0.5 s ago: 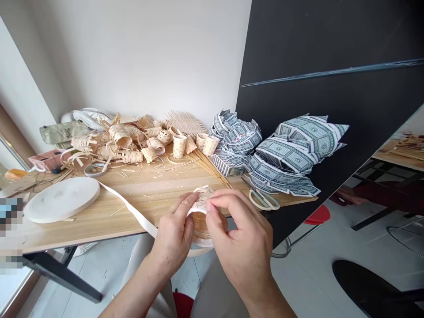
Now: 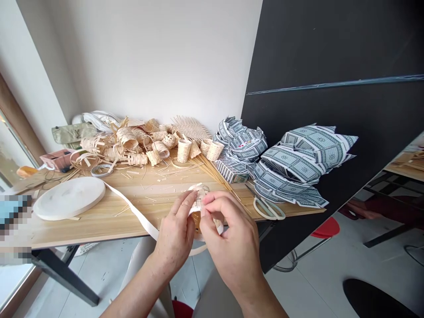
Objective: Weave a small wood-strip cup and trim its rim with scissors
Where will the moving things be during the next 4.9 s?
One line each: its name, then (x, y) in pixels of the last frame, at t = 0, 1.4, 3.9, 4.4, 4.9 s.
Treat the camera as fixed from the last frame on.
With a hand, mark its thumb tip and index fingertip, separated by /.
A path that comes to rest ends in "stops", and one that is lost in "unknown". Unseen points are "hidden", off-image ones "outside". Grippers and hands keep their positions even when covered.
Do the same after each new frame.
small woven wood-strip cup with white rim: (197, 215) (202, 219) hidden hidden (222, 237)
white fabric ribbon strip: (143, 221) (135, 210) hidden hidden (146, 218)
left hand: (187, 215)/(197, 193) (176, 225)/(196, 195) unknown

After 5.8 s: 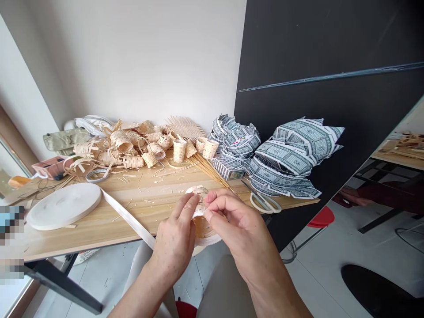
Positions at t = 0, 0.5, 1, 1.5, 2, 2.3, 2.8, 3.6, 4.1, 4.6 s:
right hand: (208, 210)/(210, 219) (205, 209)/(208, 216) (203, 209)/(206, 217) (202, 208)/(205, 215) (201, 210)/(204, 217) (200, 209)/(204, 217) (199, 207)/(202, 214) (199, 203)/(201, 209) (200, 205)/(201, 207) (202, 206)/(194, 206)

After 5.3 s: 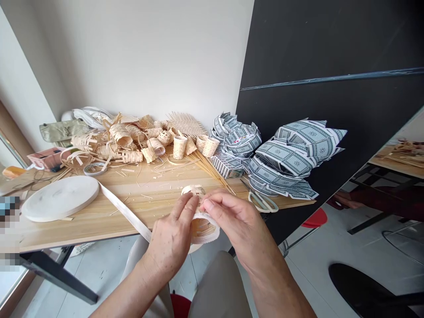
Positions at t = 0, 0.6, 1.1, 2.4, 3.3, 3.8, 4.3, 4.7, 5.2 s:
small woven wood-strip cup with white rim: (200, 219) (201, 224) (201, 227) (194, 228) (191, 226) (190, 207) (188, 208) stops
left hand: (179, 218)/(195, 197) (181, 221)/(201, 202) (180, 219)/(199, 202) (190, 210)/(195, 204) (185, 204)/(193, 212) (183, 195)/(188, 193) (186, 202)/(187, 199) (185, 203)/(187, 202) (184, 200)/(186, 203)
right hand: (204, 200)/(201, 210) (208, 205)/(211, 222) (212, 197)/(211, 207) (206, 212)/(192, 201) (197, 208)/(197, 217) (200, 210)/(194, 217) (194, 204)/(191, 212) stops

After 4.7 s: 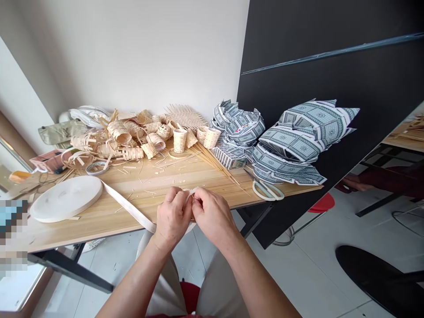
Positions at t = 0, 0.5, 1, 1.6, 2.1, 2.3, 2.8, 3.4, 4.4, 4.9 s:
small woven wood-strip cup with white rim: (192, 203) (190, 202) (191, 203) (190, 202) (189, 202) (187, 201) (185, 201) (185, 199) (184, 187) (171, 180)
white fabric ribbon strip: (138, 216) (137, 214) (136, 213) (136, 214) (134, 213) (134, 212) (132, 211) (132, 209) (134, 206) (155, 215)
left hand: (188, 196)/(190, 196) (187, 194)/(188, 197) (183, 193)/(186, 189) (181, 191)/(185, 190) (180, 190)/(185, 190) (180, 190)/(185, 189) (177, 189)/(182, 189) (177, 187)/(183, 185) (176, 176)/(182, 175) (164, 168)/(168, 166)
right hand: (198, 200)/(196, 207) (197, 201)/(195, 208) (199, 193)/(193, 198) (193, 187)/(190, 193) (192, 187)/(191, 191) (191, 187)/(190, 190) (190, 187)/(187, 193) (190, 186)/(189, 193) (194, 180)/(194, 182) (210, 176)/(209, 174)

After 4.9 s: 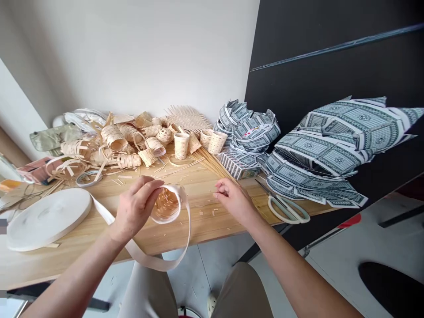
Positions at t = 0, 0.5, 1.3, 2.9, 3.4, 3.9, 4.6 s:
small woven wood-strip cup with white rim: (166, 204) (161, 204) (171, 219) (156, 204) (157, 204) (152, 205) (151, 208)
white fabric ribbon strip: (142, 258) (138, 251) (140, 268) (141, 265) (138, 264) (134, 261) (130, 260)
scissors with pale green handles: (283, 206) (283, 206) (283, 206) (272, 199) (277, 202) (251, 216) (178, 256)
left hand: (158, 187)/(164, 184) (163, 188)/(168, 191) (169, 202)/(178, 201) (155, 214)/(153, 214) (142, 211)/(153, 203) (141, 213)/(145, 208) (141, 205)/(140, 204)
right hand: (216, 193)/(215, 189) (216, 192)/(215, 196) (186, 228)/(178, 202) (273, 210)/(266, 205) (279, 208)/(280, 205) unknown

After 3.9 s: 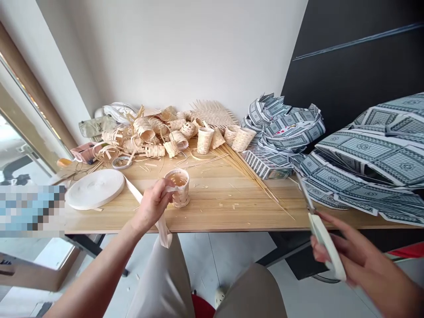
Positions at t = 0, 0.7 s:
scissors with pale green handles: (279, 213) (201, 232)
left hand: (169, 193)/(173, 189) (171, 184)/(169, 184)

